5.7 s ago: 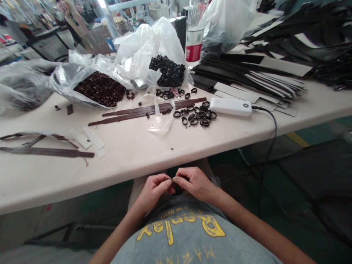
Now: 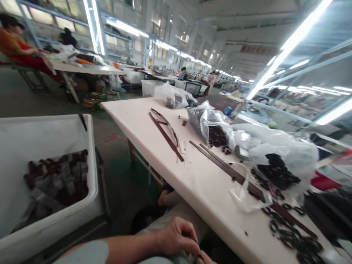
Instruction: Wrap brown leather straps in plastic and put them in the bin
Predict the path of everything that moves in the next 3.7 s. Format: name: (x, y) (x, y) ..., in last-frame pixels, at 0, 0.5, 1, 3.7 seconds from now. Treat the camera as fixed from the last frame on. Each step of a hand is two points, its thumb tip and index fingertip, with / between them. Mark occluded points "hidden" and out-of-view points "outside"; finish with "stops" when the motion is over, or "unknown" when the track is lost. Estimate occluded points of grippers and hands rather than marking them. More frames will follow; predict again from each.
brown leather strap: hidden (213, 252) outside (277, 253)
left hand: (200, 254)/(193, 248) (211, 237)/(210, 240) outside (234, 196)/(234, 199)

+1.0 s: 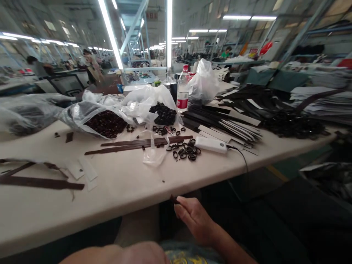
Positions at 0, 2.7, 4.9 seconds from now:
brown leather strap: (175, 200) (179, 171) hidden
left hand: outside/(152, 245) (138, 168)/(139, 171) (142, 225)/(150, 209)
right hand: (176, 205)/(181, 219) (177, 175)/(179, 179) unknown

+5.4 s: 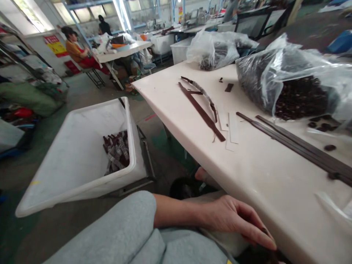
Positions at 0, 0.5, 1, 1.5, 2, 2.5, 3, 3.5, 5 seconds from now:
brown leather strap: hidden (265, 262) (258, 257) (254, 258) hidden outside outside outside (200, 135)
left hand: (274, 253)/(263, 238) (275, 263)/(266, 249) outside outside unknown

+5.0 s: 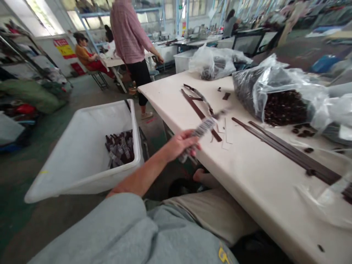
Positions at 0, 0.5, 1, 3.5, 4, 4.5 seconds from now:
clear plastic sleeve: (325, 205) (325, 205) (325, 205) hidden hidden (326, 234)

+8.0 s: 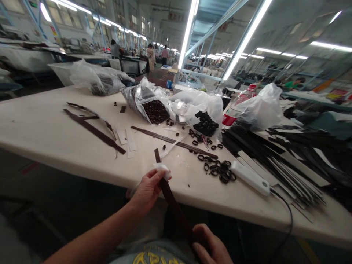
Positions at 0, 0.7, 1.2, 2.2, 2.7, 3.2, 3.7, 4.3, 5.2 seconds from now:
brown leather strap: (174, 207) (164, 206) (154, 202) (158, 216) (145, 215) (148, 214) (150, 217) (158, 219) (147, 223)
clear plastic sleeve: (162, 171) (128, 178) (132, 181) (128, 198) (124, 202) (130, 203) (135, 205) (134, 207) (137, 212)
left hand: (165, 170)/(165, 170) (129, 176)/(132, 176) (145, 190)/(144, 192) (143, 206)/(145, 207) (131, 197)/(136, 196) (142, 200)/(146, 199) (146, 202)/(150, 204) (139, 202)/(144, 199) (135, 199)/(142, 196)
right hand: (192, 243)/(191, 243) (176, 218)/(171, 216) (157, 205)/(154, 210) (164, 215)/(177, 228) (152, 219)/(157, 230) (150, 216)/(153, 227) (151, 215)/(154, 228) (168, 219)/(164, 220) (148, 233)/(140, 234)

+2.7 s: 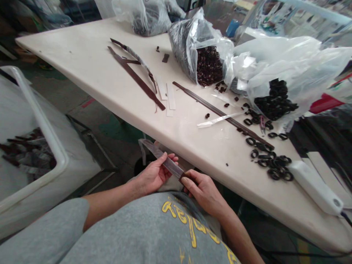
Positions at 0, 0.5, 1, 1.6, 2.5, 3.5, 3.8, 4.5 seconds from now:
brown leather strap: (179, 173) (183, 174) (184, 177) (190, 182) (183, 181) (191, 158) (189, 156) (189, 154)
clear plastic sleeve: (159, 155) (167, 158) (171, 162) (168, 162) (173, 168) (193, 149) (181, 143) (191, 159)
left hand: (165, 153)/(171, 154) (178, 160)/(181, 161) (181, 164)/(185, 166) (172, 160)/(178, 159) (170, 156)/(177, 156) (200, 159)/(200, 161) (192, 150)/(192, 146) (199, 169)/(200, 167)
right hand: (185, 179)/(187, 189) (184, 176)/(184, 185) (185, 176)/(185, 186) (201, 186)/(195, 185) (185, 191)/(176, 187) (193, 177)/(185, 181) (194, 183)/(186, 185) (198, 186)/(189, 184)

